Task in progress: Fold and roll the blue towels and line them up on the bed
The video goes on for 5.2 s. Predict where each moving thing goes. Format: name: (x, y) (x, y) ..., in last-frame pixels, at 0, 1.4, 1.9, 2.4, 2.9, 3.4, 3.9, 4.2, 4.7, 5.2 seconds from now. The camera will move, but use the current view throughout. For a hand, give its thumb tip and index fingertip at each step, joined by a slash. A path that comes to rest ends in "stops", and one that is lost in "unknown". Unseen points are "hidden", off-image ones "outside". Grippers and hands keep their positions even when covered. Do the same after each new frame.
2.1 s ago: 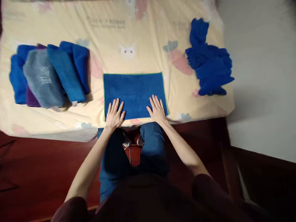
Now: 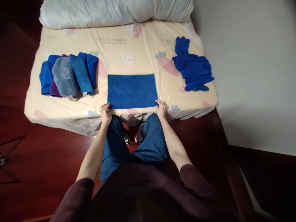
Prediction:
blue towel with green trim: (132, 91) (133, 95) (133, 96) (133, 96) (133, 95) (133, 95) (133, 96) (133, 96) (132, 99) (132, 99)
left hand: (109, 110)/(113, 105) (107, 106)/(107, 105) (107, 105)/(108, 105) (107, 105)/(108, 105) (110, 108)/(109, 103) (113, 111)/(113, 104) (109, 110)/(113, 103) (107, 112)/(111, 105) (105, 108)/(105, 105) (103, 107)/(103, 103)
right hand: (158, 106)/(154, 100) (157, 104)/(157, 105) (159, 103)/(158, 105) (159, 102)/(158, 104) (161, 105)/(160, 99) (157, 108)/(155, 101) (158, 107)/(155, 101) (160, 108)/(156, 103) (159, 105)/(158, 106) (158, 105)/(160, 102)

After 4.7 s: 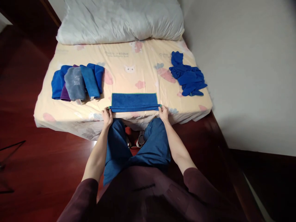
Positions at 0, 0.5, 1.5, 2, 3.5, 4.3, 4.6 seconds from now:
left hand: (111, 110)/(110, 108) (109, 110)/(108, 107) (113, 111)/(112, 106) (115, 114)/(116, 105) (110, 109)/(109, 105) stops
right hand: (159, 108)/(159, 109) (159, 109)/(160, 105) (161, 109)/(160, 106) (157, 112)/(155, 105) (159, 106)/(161, 103) (158, 106)/(159, 105) (158, 108)/(158, 104)

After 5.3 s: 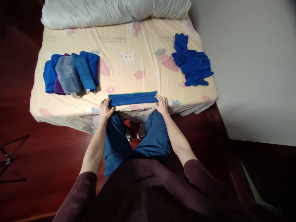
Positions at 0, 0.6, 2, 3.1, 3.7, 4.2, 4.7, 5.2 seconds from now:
blue towel with green trim: (133, 99) (133, 99) (132, 99) (131, 100) (128, 93) (84, 70) (72, 73) (70, 72)
left hand: (113, 108)/(111, 98) (109, 108)/(111, 98) (107, 101)/(106, 97) (117, 100)/(115, 104) (110, 85)/(108, 87) (33, 40)/(44, 43) (21, 49)/(38, 54) (25, 46)/(14, 36)
right hand: (156, 103)/(154, 96) (158, 101)/(155, 96) (158, 97)/(159, 95) (149, 100)/(145, 94) (145, 103)/(144, 100) (92, 102)/(94, 96) (77, 99)/(80, 96) (83, 107)/(90, 95)

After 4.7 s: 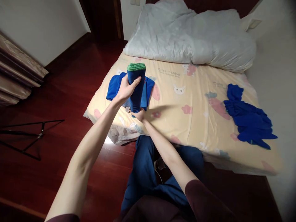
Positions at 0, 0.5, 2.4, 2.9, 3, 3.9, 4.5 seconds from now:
long royal blue towel: (254, 128) (254, 128) (267, 126) (239, 140) (214, 151) (183, 155) (192, 174)
left hand: (143, 75)/(141, 78) (138, 71)/(129, 61) (161, 158)/(162, 155) (165, 161)/(165, 156) (171, 169)/(171, 158) (157, 181)/(164, 174) (184, 206)/(182, 193)
right hand: (130, 112)/(133, 109) (134, 121)/(143, 112) (252, 133)/(253, 131) (205, 153)/(204, 144) (181, 173)/(180, 162) (203, 168)/(199, 163) (188, 214)/(186, 215)

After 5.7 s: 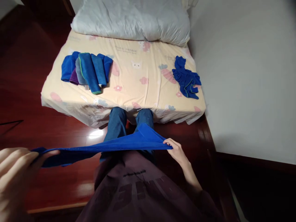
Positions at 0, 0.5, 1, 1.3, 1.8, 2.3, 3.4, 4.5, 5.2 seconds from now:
long royal blue towel: (118, 144) (122, 142) (128, 130) (142, 111) (144, 100) (151, 111) (149, 88) (144, 88) (143, 89)
right hand: (168, 146)/(163, 145) (178, 156)/(180, 158) (200, 124)/(202, 124) (215, 101)/(215, 100) (224, 108)/(223, 105) (213, 100)/(216, 99) (180, 103)/(179, 101) (143, 92)/(143, 83) (163, 93)/(166, 88)

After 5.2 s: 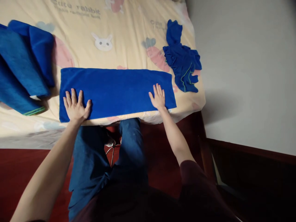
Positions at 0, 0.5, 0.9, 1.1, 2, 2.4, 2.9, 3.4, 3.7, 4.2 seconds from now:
long royal blue towel: (119, 93) (119, 95) (117, 97) (117, 97) (116, 97) (115, 96) (115, 96) (116, 96) (118, 96) (127, 96)
right hand: (150, 92)/(154, 84) (157, 89)/(159, 81) (154, 78)/(155, 72) (164, 75)/(164, 71) (167, 73)/(166, 73) (168, 77)/(166, 70) (170, 73)/(172, 67) (165, 71)/(164, 68) (160, 75)/(165, 68) (151, 95)/(155, 86)

